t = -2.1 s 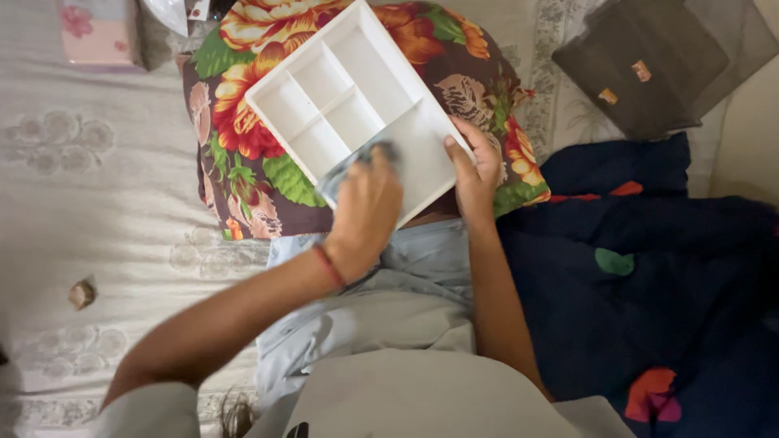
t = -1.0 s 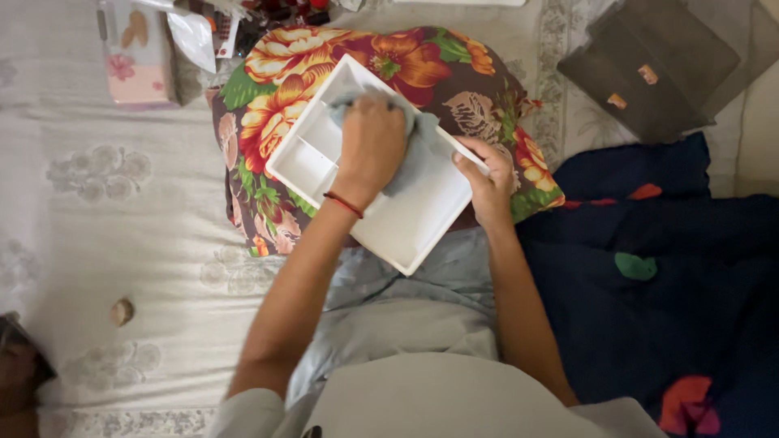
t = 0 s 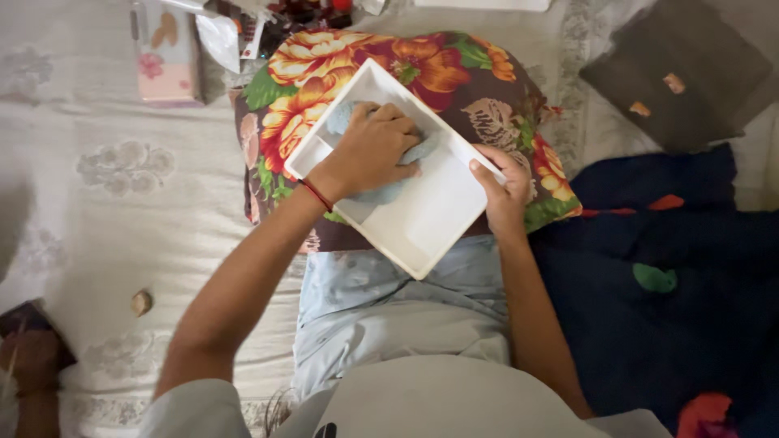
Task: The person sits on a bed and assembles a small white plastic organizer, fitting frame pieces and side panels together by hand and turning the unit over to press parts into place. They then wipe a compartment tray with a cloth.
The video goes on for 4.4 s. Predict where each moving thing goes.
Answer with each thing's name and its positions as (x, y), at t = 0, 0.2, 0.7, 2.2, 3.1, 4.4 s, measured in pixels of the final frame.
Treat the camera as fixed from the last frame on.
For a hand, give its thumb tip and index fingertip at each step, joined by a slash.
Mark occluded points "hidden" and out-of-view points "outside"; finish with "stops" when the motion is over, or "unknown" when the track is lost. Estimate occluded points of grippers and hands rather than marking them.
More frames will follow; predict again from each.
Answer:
light blue cloth: (380, 148) (370, 149) (328, 90) (347, 143) (426, 218) (385, 148)
left hand: (419, 173)/(418, 143) (413, 177)/(401, 151) (336, 62)/(326, 27) (413, 139)/(402, 143) (399, 151)/(430, 167) (408, 133)/(386, 110)
right hand: (472, 163)/(471, 151) (472, 163)/(471, 150) (477, 158)/(476, 146) (470, 162)/(468, 150) (467, 201)/(469, 176) (433, 160)/(451, 131)

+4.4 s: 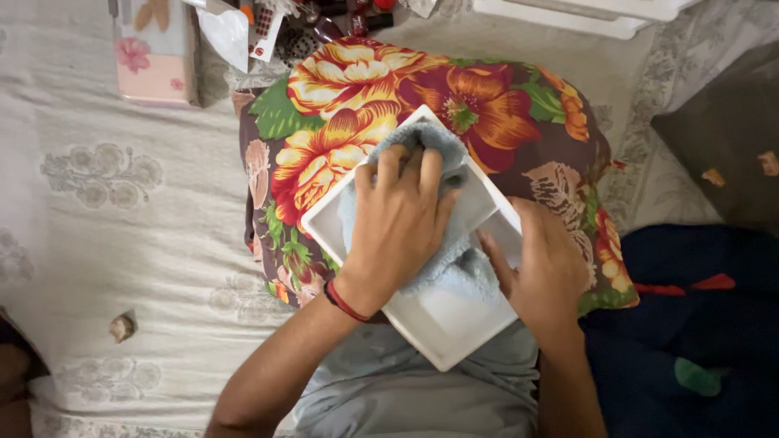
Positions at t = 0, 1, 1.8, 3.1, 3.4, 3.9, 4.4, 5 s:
white plastic compartment tray: (428, 237) (428, 224) (429, 225) (429, 226) (421, 229) (417, 248) stops
light blue cloth: (426, 209) (394, 186) (414, 177) (315, 166) (385, 202) (406, 270) (424, 260) (422, 243)
left hand: (456, 195)/(433, 163) (357, 169)/(338, 151) (421, 135)/(401, 128) (276, 163)/(247, 127) (414, 160)/(411, 147) (439, 231)/(443, 216) (438, 243)/(467, 205) (471, 265)/(452, 208)
right hand: (481, 231)/(509, 201) (507, 214)/(516, 203) (507, 214)/(512, 205) (504, 214)/(510, 202) (504, 218)/(509, 209) (499, 235)/(505, 229) (499, 236)/(503, 227) (498, 232)/(503, 220)

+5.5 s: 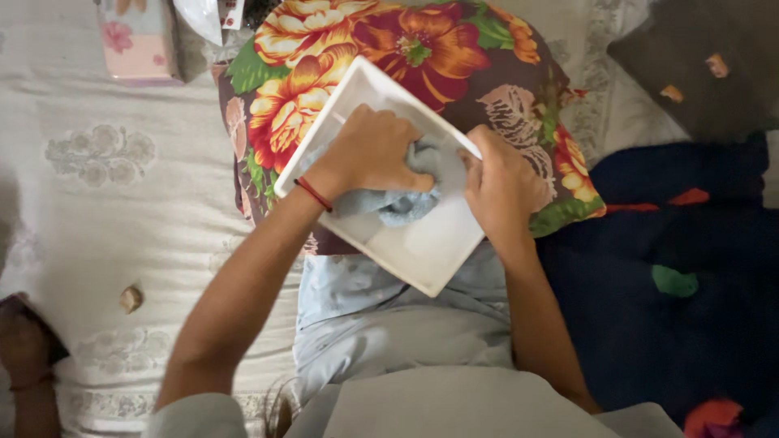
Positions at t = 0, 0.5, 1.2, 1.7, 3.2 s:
light blue cloth: (387, 183) (365, 241) (410, 207) (419, 176) (424, 210)
left hand: (428, 187)/(406, 156) (357, 264)/(360, 205) (477, 211)/(458, 171) (387, 196)/(370, 175) (463, 194)/(440, 144)
right hand: (466, 155)/(471, 154) (466, 147)/(471, 147) (469, 141)/(469, 146) stops

